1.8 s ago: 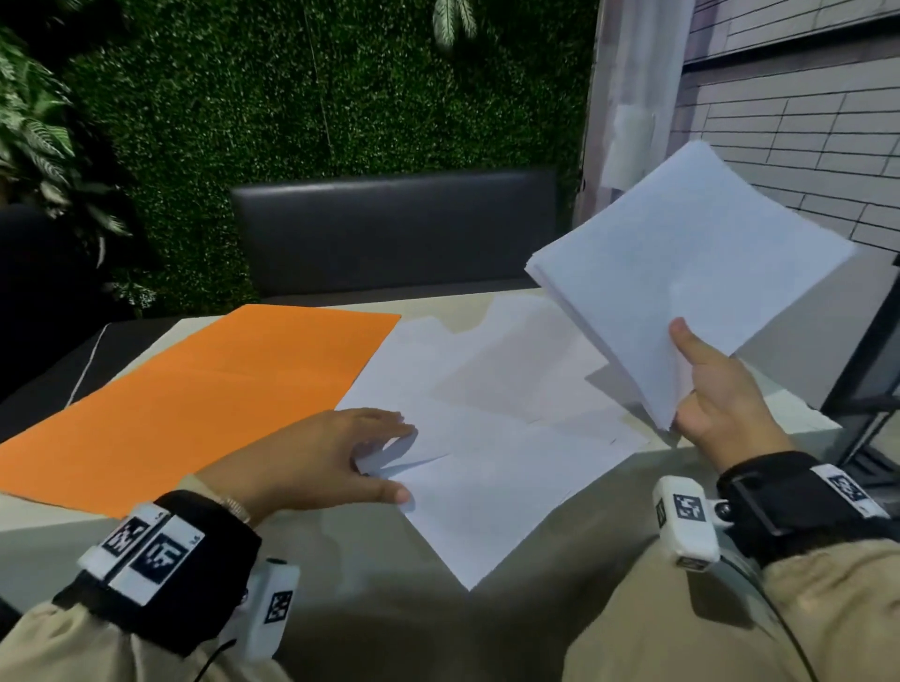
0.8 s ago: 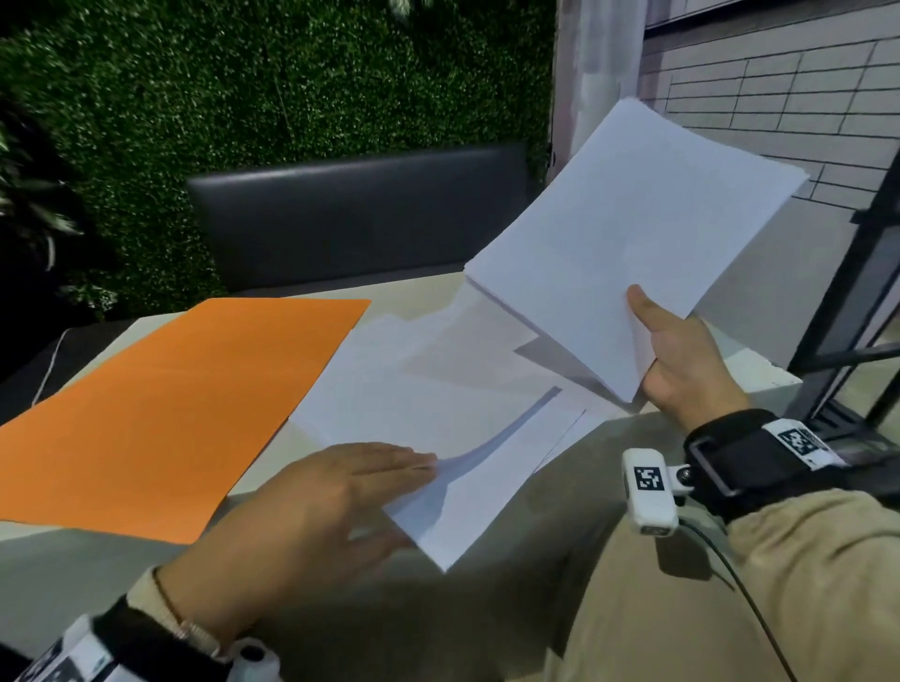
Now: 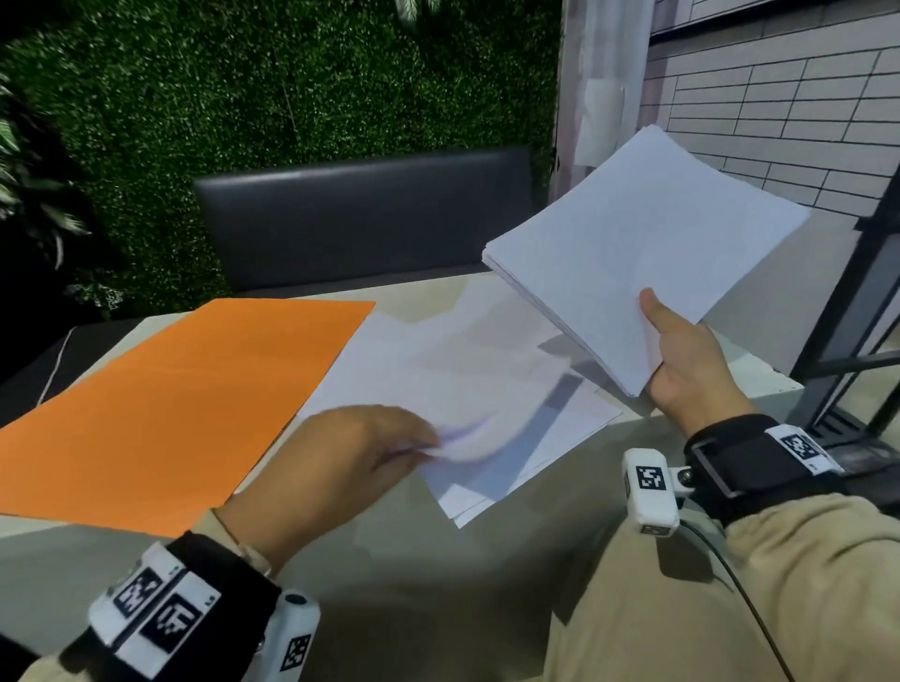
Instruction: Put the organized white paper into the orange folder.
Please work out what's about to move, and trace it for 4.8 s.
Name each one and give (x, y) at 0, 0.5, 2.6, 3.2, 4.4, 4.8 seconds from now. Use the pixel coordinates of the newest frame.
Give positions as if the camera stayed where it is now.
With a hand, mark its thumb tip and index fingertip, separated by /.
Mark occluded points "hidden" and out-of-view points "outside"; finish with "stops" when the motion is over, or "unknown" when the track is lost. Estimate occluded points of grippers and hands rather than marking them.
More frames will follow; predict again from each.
thick stack of white paper: (643, 250) (639, 248) (459, 417) (412, 418) (316, 168) (342, 234)
left hand: (421, 450)/(437, 443) (419, 467)/(437, 455) (290, 551)/(307, 527) (279, 397)/(276, 371) (248, 236)/(177, 159) (282, 254)/(220, 196)
right hand: (642, 289)/(638, 287) (640, 290)/(636, 286) (522, 363)/(496, 396) (493, 446)/(491, 411) (395, 219)/(413, 214) (415, 236)/(426, 219)

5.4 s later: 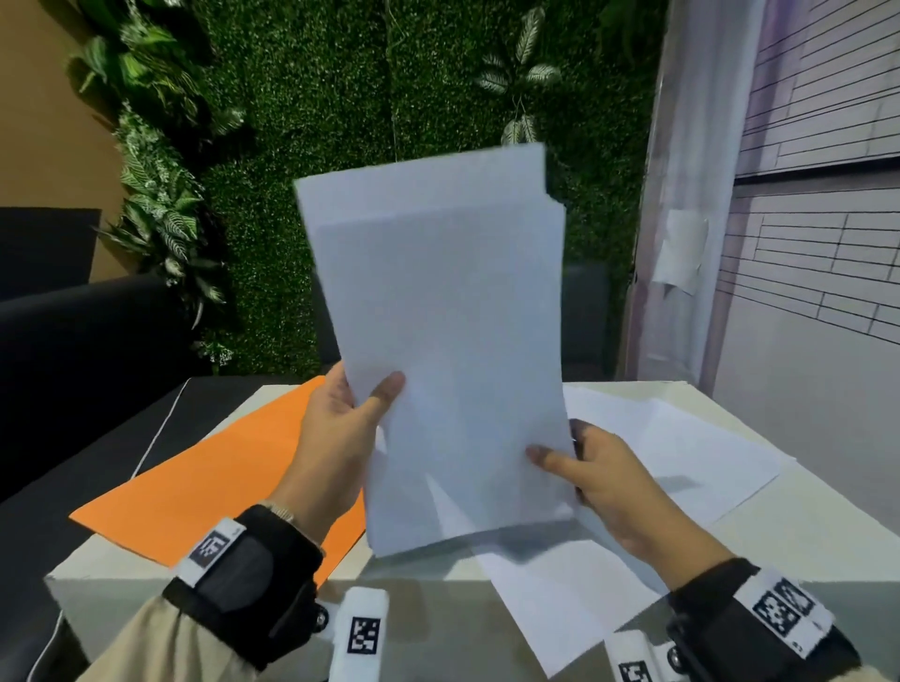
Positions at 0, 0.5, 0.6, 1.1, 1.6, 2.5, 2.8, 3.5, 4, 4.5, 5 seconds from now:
thick stack of white paper: (450, 359) (472, 368) (485, 418) (478, 434) (480, 423) (485, 433) (489, 432) (491, 375) (487, 304) (457, 329) (454, 362)
left hand: (396, 379)/(397, 353) (322, 377)/(330, 359) (315, 405)/(317, 375) (353, 457)/(345, 412) (358, 434)/(340, 394) (384, 429)/(389, 400) (397, 453)/(403, 417) (378, 439)/(396, 415) (411, 392)/(404, 357) (426, 414)/(426, 394) (404, 436)/(414, 434)
right hand: (530, 443)/(533, 426) (596, 411)/(593, 386) (605, 427)/(600, 403) (587, 449)/(591, 416) (581, 437)/(584, 413) (590, 430)/(589, 416) (572, 469)/(579, 448) (544, 403)/(545, 378) (541, 353)/(551, 336) (509, 404)/(524, 397) (515, 455)/(513, 439)

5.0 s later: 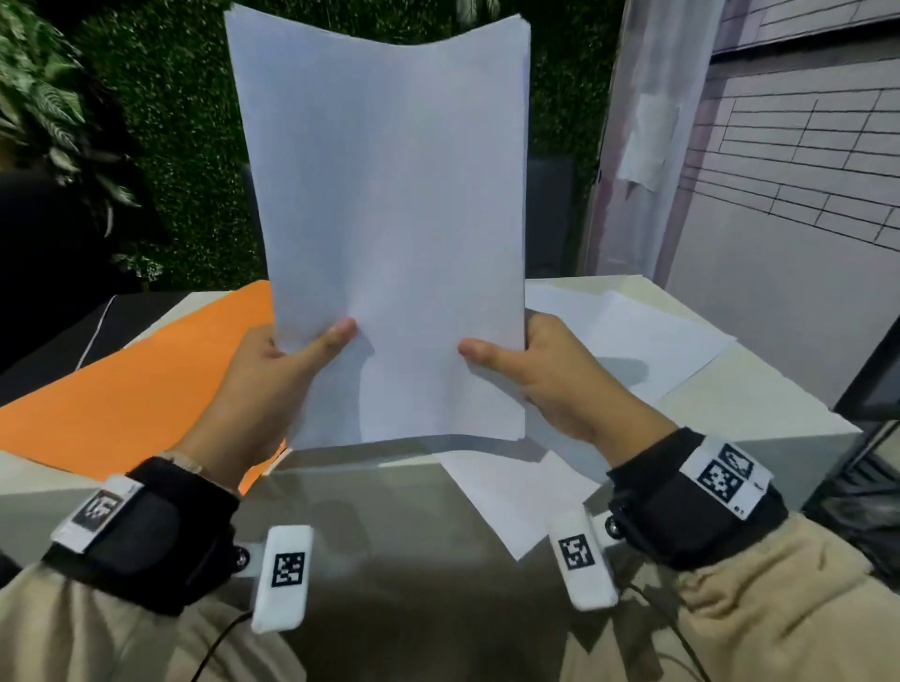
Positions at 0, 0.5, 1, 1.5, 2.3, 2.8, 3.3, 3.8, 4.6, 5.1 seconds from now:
thick stack of white paper: (394, 239) (304, 279) (278, 276) (282, 280) (290, 282) stops
loose white sheets: (605, 366) (573, 392) (605, 345) (597, 350) (564, 389) (551, 406) (552, 403) (560, 405) (533, 414) (540, 382)
left hand: (342, 326)/(354, 325) (281, 349)/(289, 331) (266, 341)/(268, 321) stops
right hand: (464, 339)/(462, 324) (577, 482)/(531, 438) (736, 333)/(720, 318) (758, 253)/(733, 217) (619, 465)/(579, 442) (625, 454)/(614, 453) (636, 511)/(587, 435) (672, 449)/(618, 430) (610, 486)/(546, 467) (642, 454)/(582, 407)

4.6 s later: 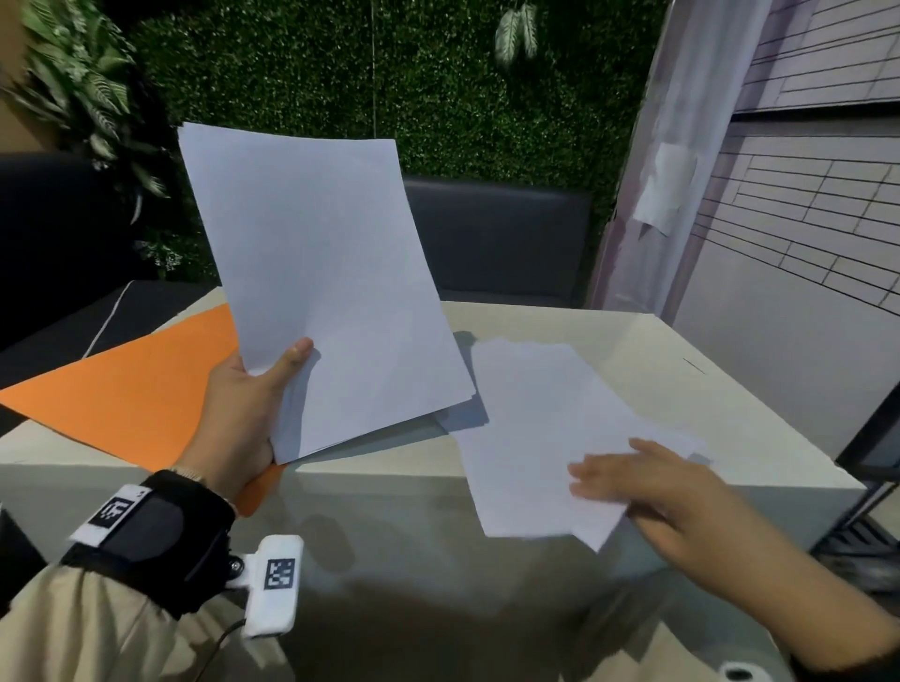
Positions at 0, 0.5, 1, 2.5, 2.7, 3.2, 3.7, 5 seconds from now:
thick stack of white paper: (329, 288) (332, 289) (341, 304) (377, 355) (392, 315) (451, 247) (446, 282) (465, 236)
loose white sheets: (551, 436) (559, 406) (618, 280) (392, 362) hidden hidden hidden hidden
left hand: (301, 343)/(300, 324) (304, 343)/(303, 325) (305, 346)/(306, 328) (326, 376)/(339, 339) (313, 344)/(327, 299) (347, 327)/(349, 280) (365, 293)/(363, 250) (378, 249)/(336, 187)
right hand: (621, 514)/(562, 488) (653, 486)/(602, 434) (684, 368)/(678, 350) (488, 370)/(477, 369) (513, 322)/(497, 339) (534, 265)/(559, 248) (524, 252)/(539, 227) (529, 202)/(567, 184)

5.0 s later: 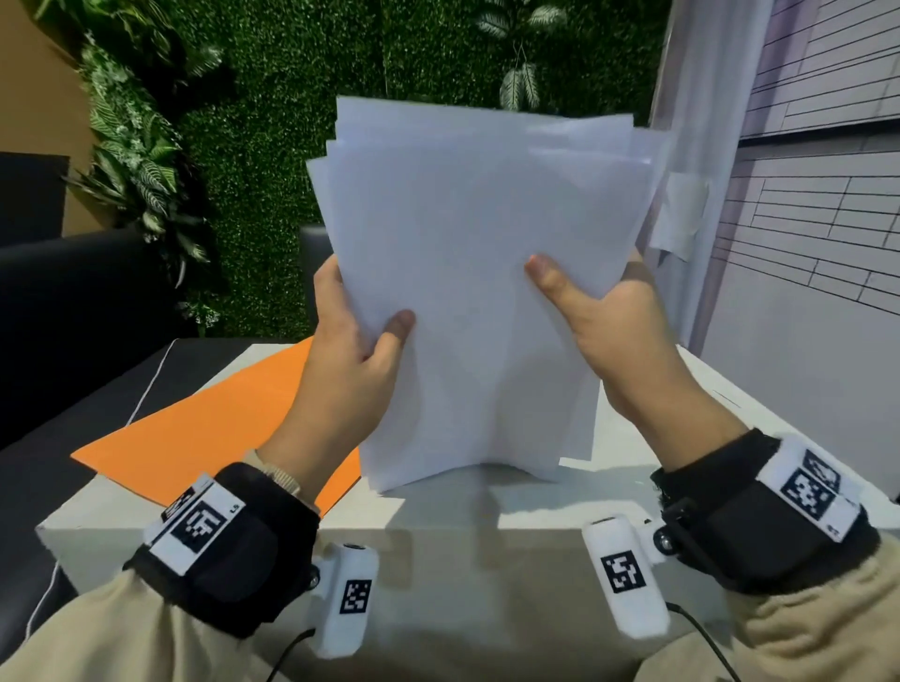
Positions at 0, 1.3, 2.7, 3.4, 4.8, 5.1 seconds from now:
orange folder: (218, 429) (218, 429) (218, 429) (218, 429) (269, 426) (349, 450)
thick stack of white paper: (478, 295) (476, 325) (451, 351) (450, 336) (539, 348) (541, 368)
left hand: (399, 312)/(359, 260) (403, 174)/(277, 41) (437, 411)/(424, 394) (436, 434)/(431, 405) (350, 544)/(353, 485) (131, 559)/(219, 531)
right hand: (535, 263)/(571, 241) (537, 337)/(543, 327) (498, 430)/(508, 416) (504, 420)/(502, 414) (552, 405)/(545, 401) (560, 418)/(557, 412)

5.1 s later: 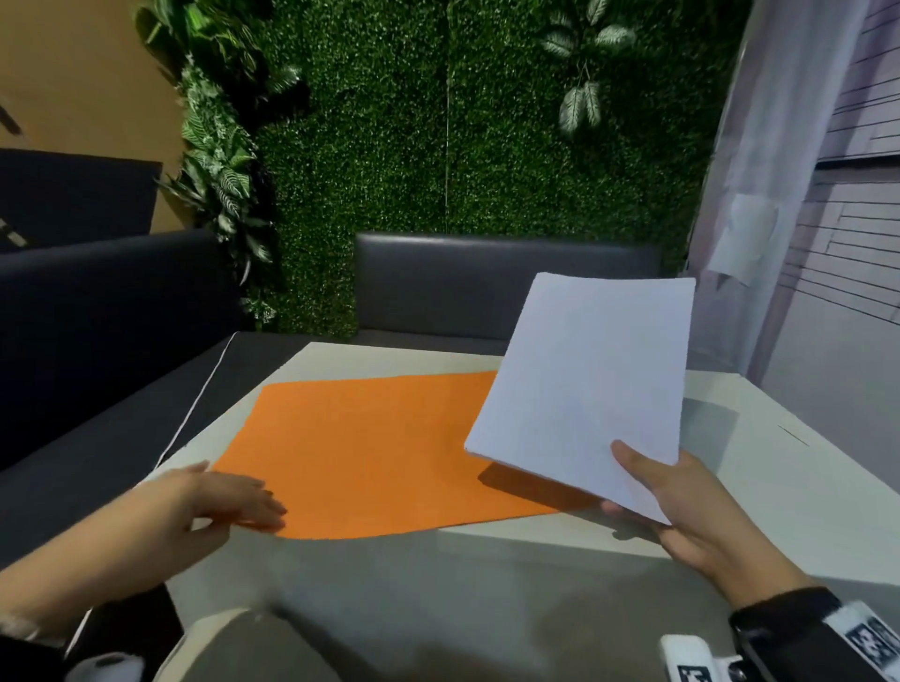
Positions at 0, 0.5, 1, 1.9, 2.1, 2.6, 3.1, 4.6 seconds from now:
orange folder: (408, 450) (406, 452) (394, 437) (350, 402) (361, 391) (382, 383) (414, 378) (493, 442)
thick stack of white paper: (598, 387) (560, 421) (526, 415) (503, 437) (499, 437) (499, 436) (497, 441) hidden
left hand: (209, 530)/(286, 513) (201, 510)/(190, 508) (218, 452)/(151, 466) (334, 433)/(328, 422) (346, 428)/(346, 415) (388, 435)/(378, 398) (418, 459)/(414, 399) (478, 546)/(473, 463)
right hand: (615, 439)/(611, 433) (604, 467)/(594, 456) (565, 456)/(558, 448) (548, 469)/(542, 466) (552, 457)/(543, 458) (546, 455)/(545, 452) (552, 431)/(560, 431) (526, 471)/(564, 440)

